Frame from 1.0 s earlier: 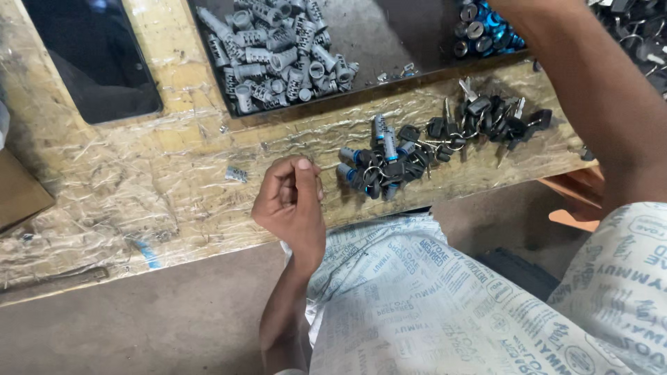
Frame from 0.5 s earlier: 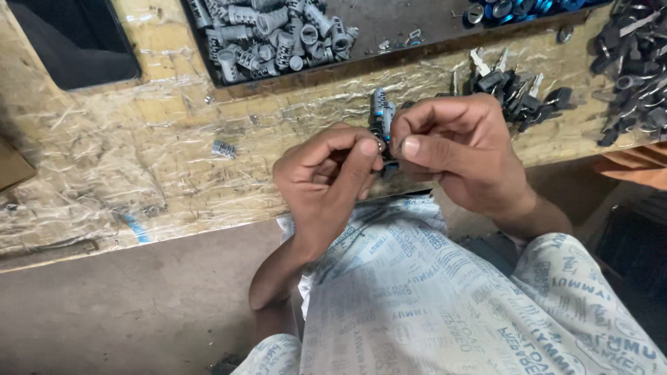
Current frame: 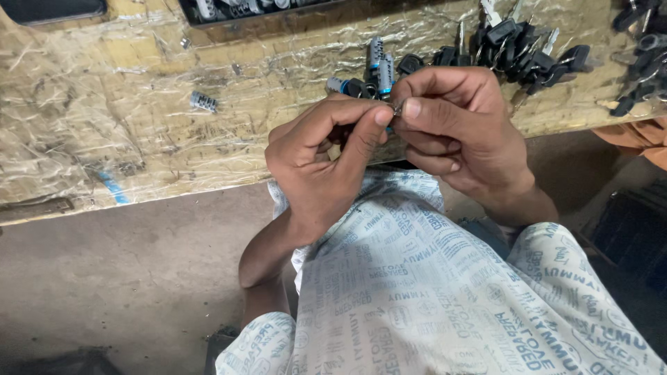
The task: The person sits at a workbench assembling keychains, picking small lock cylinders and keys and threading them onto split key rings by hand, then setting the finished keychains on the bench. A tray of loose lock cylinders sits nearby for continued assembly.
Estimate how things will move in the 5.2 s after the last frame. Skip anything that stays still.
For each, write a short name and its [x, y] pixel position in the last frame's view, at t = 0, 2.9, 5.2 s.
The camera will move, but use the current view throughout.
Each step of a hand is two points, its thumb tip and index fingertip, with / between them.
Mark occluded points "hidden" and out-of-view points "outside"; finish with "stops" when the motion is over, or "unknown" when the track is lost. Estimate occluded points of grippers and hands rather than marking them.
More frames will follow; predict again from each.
left hand: [384, 114]/[381, 112] [296, 104]/[306, 105] [323, 100]/[338, 113]
right hand: [418, 106]/[405, 114] outside [393, 3]/outside

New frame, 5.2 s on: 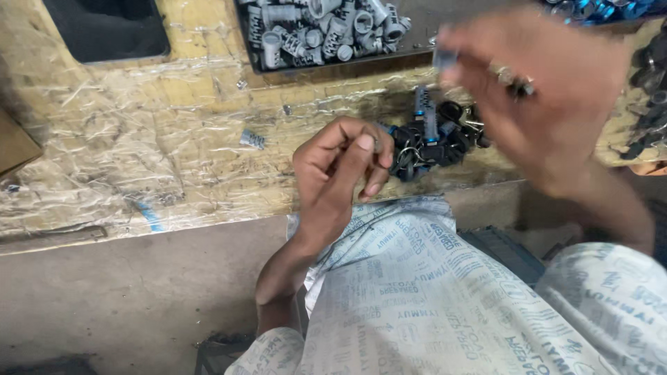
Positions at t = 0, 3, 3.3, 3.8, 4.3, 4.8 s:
bunch of black keys with lock cylinders: [425, 141] [425, 141] [425, 141] [425, 141] [408, 139] [447, 135]
grey lock cylinder: [446, 58] [385, 162] [420, 207] [419, 227] [350, 179] [394, 161]
left hand: [363, 137]/[376, 150] [385, 169]/[378, 156] [421, 214]/[417, 197] [443, 247]/[446, 227] [360, 183]/[354, 168] [409, 176]/[402, 153]
right hand: [444, 58]/[447, 34] [477, 36]/[482, 38] [426, 205]/[434, 193] [412, 232]/[428, 230] [445, 160]/[431, 147] [445, 142]/[439, 146]

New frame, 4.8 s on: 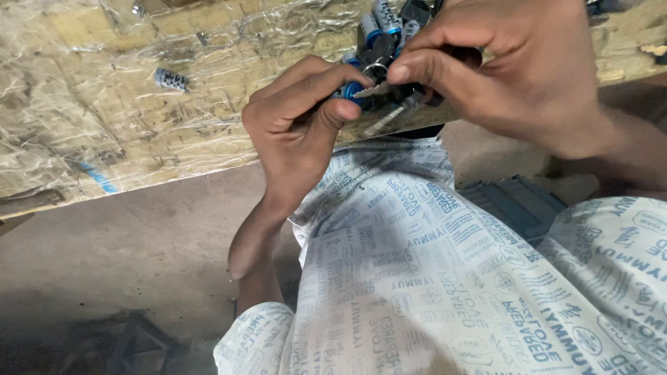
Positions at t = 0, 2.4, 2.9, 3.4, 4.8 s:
bunch of black keys with lock cylinders: [394, 47] [366, 43] stops
left hand: [363, 108]/[359, 83] [354, 79]/[369, 75] [310, 54]/[312, 59] [307, 62]/[320, 63] [333, 70]/[342, 74]
right hand: [405, 62]/[401, 68] [388, 78]/[375, 67] unknown

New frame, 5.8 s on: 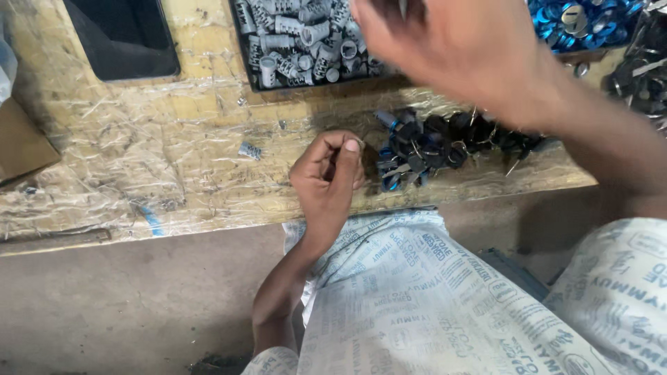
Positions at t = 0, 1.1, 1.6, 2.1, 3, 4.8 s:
grey lock cylinder: hidden hidden hidden hidden [441, 182] [352, 155]
left hand: [355, 141]/[361, 143] [385, 162]/[391, 158] [358, 144]/[365, 143] [360, 144]/[369, 146] [420, 178]/[416, 191] [350, 151]/[345, 144]
right hand: [376, 78]/[390, 58] [403, 168]/[403, 162] unknown

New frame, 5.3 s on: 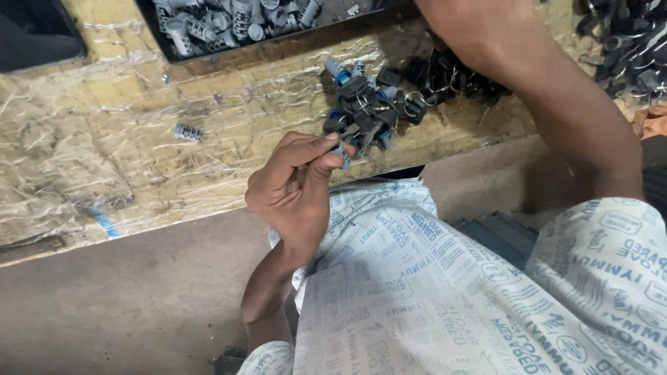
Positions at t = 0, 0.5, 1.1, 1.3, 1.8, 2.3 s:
bunch of black keys with lock cylinders: [365, 108] [365, 108] [365, 108] [365, 108] [352, 105] [369, 106]
grey lock cylinder: [341, 153] [350, 176] [370, 211] [377, 196] [299, 148] [323, 136]
left hand: [335, 152]/[330, 142] [350, 173]/[343, 162] [370, 206]/[372, 185] [403, 199]/[408, 178] [311, 148]/[300, 133] [335, 144]/[330, 128]

